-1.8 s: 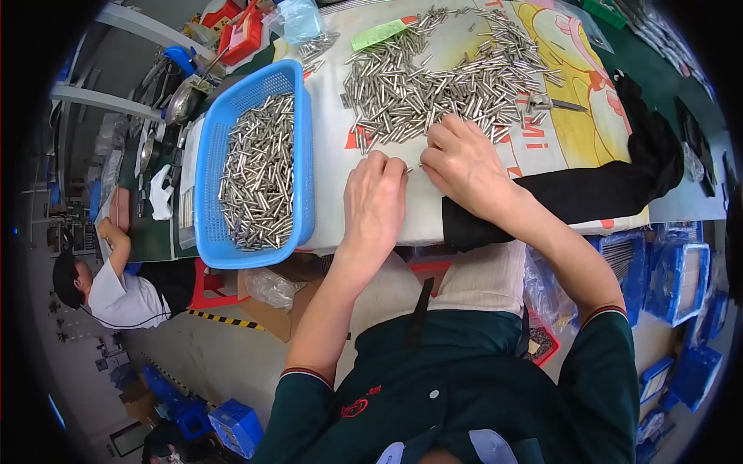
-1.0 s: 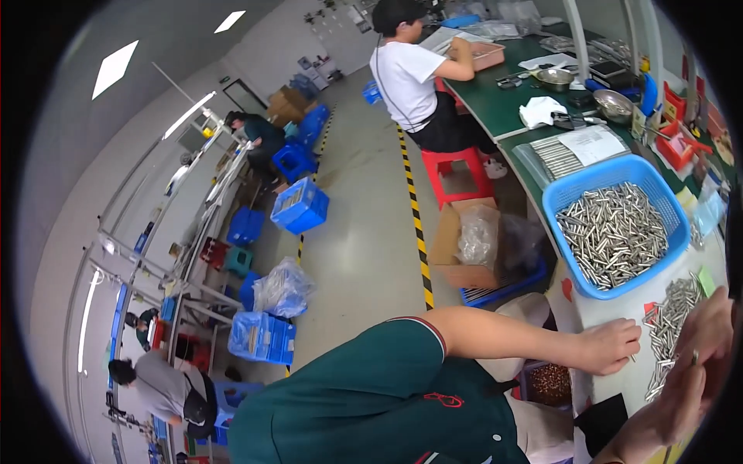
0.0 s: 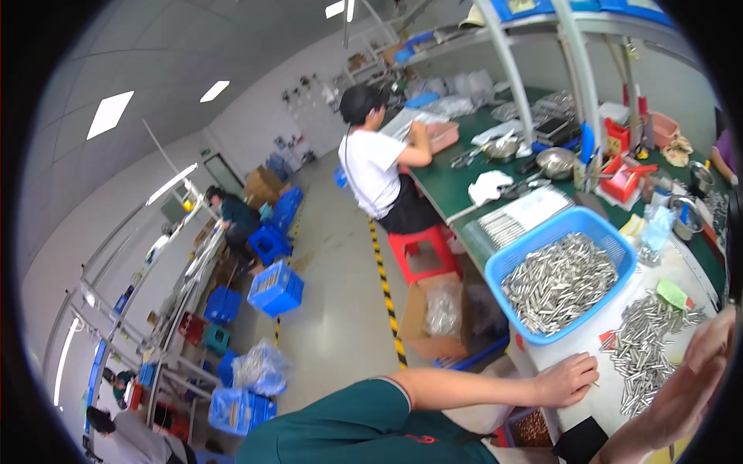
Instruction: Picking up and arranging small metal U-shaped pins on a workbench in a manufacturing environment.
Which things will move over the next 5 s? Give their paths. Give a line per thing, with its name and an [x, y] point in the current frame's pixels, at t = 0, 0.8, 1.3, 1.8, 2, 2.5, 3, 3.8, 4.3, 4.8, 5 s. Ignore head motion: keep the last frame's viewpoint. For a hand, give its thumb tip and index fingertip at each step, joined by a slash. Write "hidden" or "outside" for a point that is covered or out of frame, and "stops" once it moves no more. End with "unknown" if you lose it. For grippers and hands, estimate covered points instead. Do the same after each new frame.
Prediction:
left hand: [583, 389]/[591, 381] [581, 387]/[589, 379] [589, 382]/[597, 374] [585, 396]/[591, 388] [587, 388]/[590, 382] [585, 385]/[588, 384] [601, 373]/[604, 373] [592, 376]/[599, 374] [586, 370]/[591, 371] [592, 370]/[594, 368] [607, 384]/[611, 381]

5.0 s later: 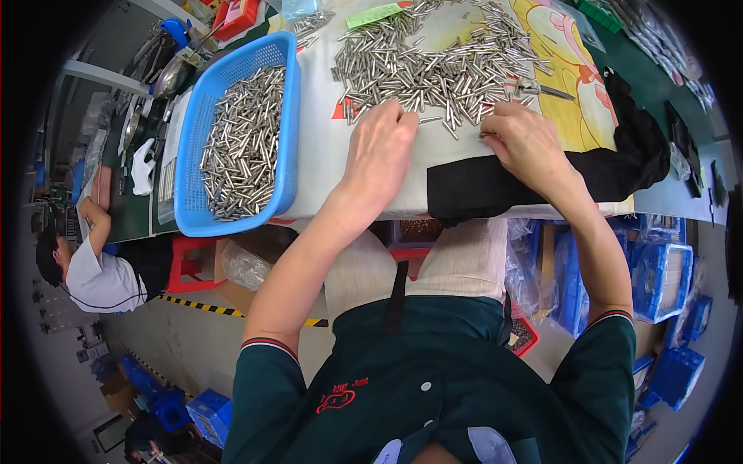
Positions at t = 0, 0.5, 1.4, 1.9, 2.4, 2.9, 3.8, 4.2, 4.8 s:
handful of small metal pins: hidden hidden [427, 142] [427, 140] [422, 151] [417, 158] [416, 155] [422, 155] [414, 154]
left hand: [404, 132]/[404, 125] [424, 123]/[429, 119] [416, 144]/[417, 137] [416, 144]/[417, 134] [408, 134]/[414, 137] [403, 142]/[416, 146] [405, 146]/[420, 147] [412, 144]/[425, 145] [402, 137]/[424, 133]
right hand: [488, 137]/[488, 130] [486, 144]/[485, 144] [430, 151]/[428, 139] [429, 148]/[425, 136] [421, 140]/[422, 146] [410, 143]/[430, 153] [416, 142]/[428, 153] [430, 144]/[438, 145] [427, 170]/[424, 156]

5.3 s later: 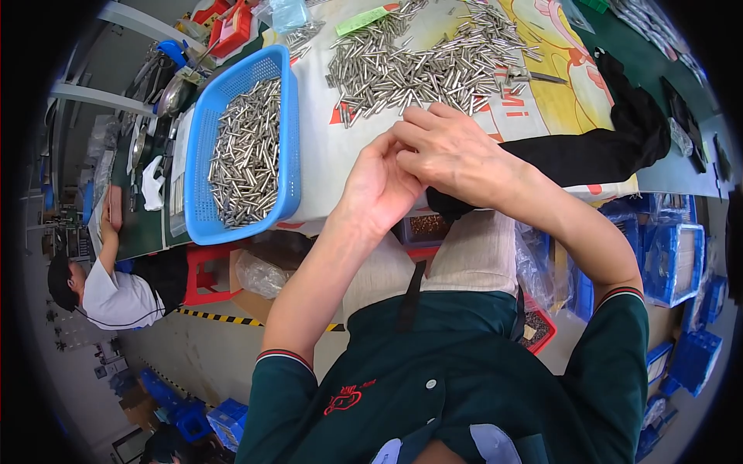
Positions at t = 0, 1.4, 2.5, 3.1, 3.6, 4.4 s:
metal scraper tool with cloth-wrapped handle: [536, 77] [539, 51] hidden [501, 138] [491, 150] [493, 136]
handful of small metal pins: hidden [434, 177] hidden [430, 185] [433, 186] [343, 140]
left hand: [390, 132]/[412, 124] [437, 172]/[437, 170] unknown
right hand: [418, 171]/[416, 162] [541, 58]/[541, 52] unknown

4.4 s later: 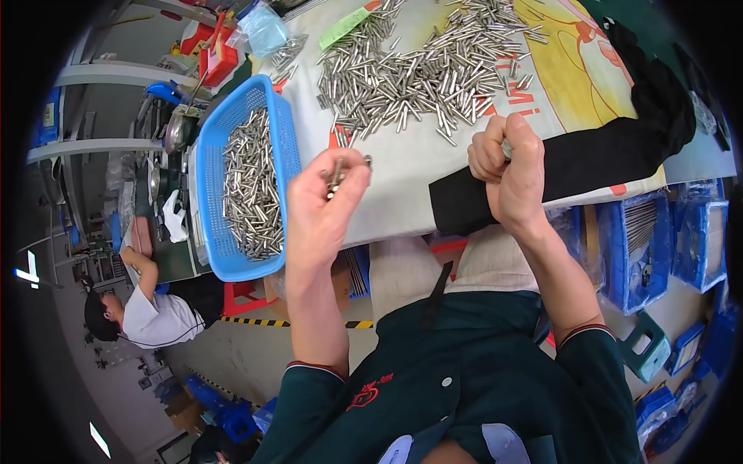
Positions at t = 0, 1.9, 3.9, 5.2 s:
metal scraper tool with cloth-wrapped handle: [502, 152] [500, 159] [504, 165] [494, 168]
handful of small metal pins: [338, 177] [396, 182] [453, 190] [447, 195]
left hand: [360, 169]/[361, 167] [384, 156]/[395, 161] [446, 195]/[441, 194] [447, 196]/[440, 195]
right hand: [511, 112]/[499, 164] [509, 121]/[493, 167] [530, 117]/[508, 161] [515, 129]/[492, 179]

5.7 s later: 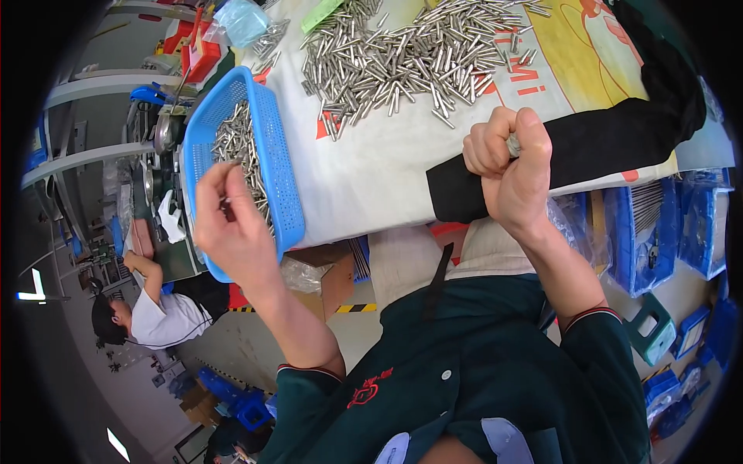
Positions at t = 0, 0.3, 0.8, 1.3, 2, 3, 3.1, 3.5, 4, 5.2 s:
handful of small metal pins: [228, 206] [273, 169] hidden hidden hidden hidden hidden hidden hidden hidden
few small metal pins: hidden hidden hidden hidden [432, 119] [431, 119] [431, 122] [430, 122] [448, 168] [452, 174]
left hand: [238, 170]/[233, 164] [274, 174]/[288, 168] [354, 151]/[344, 144] [434, 129]/[424, 120] [424, 127]/[420, 116] [415, 127]/[412, 121] [414, 129]/[412, 123] [415, 132]/[412, 125] [435, 178]/[431, 171] [434, 180]/[434, 172]

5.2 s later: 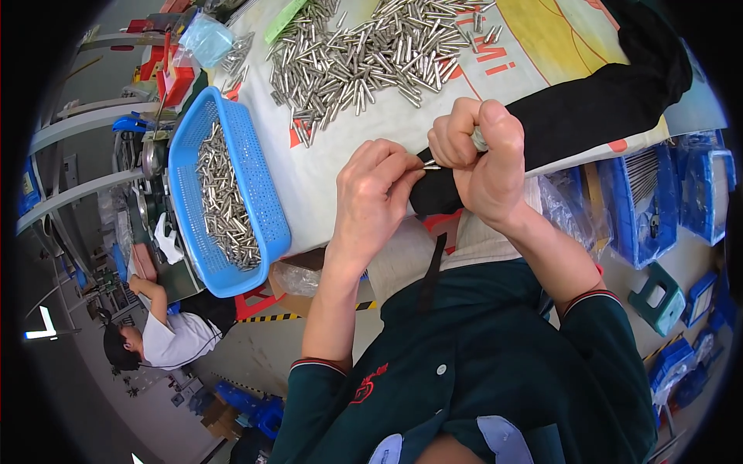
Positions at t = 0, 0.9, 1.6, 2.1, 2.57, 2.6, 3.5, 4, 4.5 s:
metal scraper tool with cloth-wrapped handle: [468, 147] [468, 143] [472, 143] [474, 142] [474, 140] [473, 140] [478, 142] [475, 148] [460, 167]
left hand: [412, 174]/[411, 166] [353, 123]/[343, 124] [364, 121]/[367, 112] [369, 127]/[370, 113] [415, 179]/[414, 173] [413, 179]/[412, 174] [411, 184]/[412, 179] [411, 185]/[412, 179] [402, 183]/[403, 177]
right hand: [490, 97]/[467, 154] [477, 99]/[465, 157] [475, 101]/[462, 156] [479, 99]/[464, 155] [493, 87]/[472, 143] [494, 86]/[474, 142] [505, 91]/[487, 140] [503, 91]/[482, 151] [460, 137]/[456, 180]

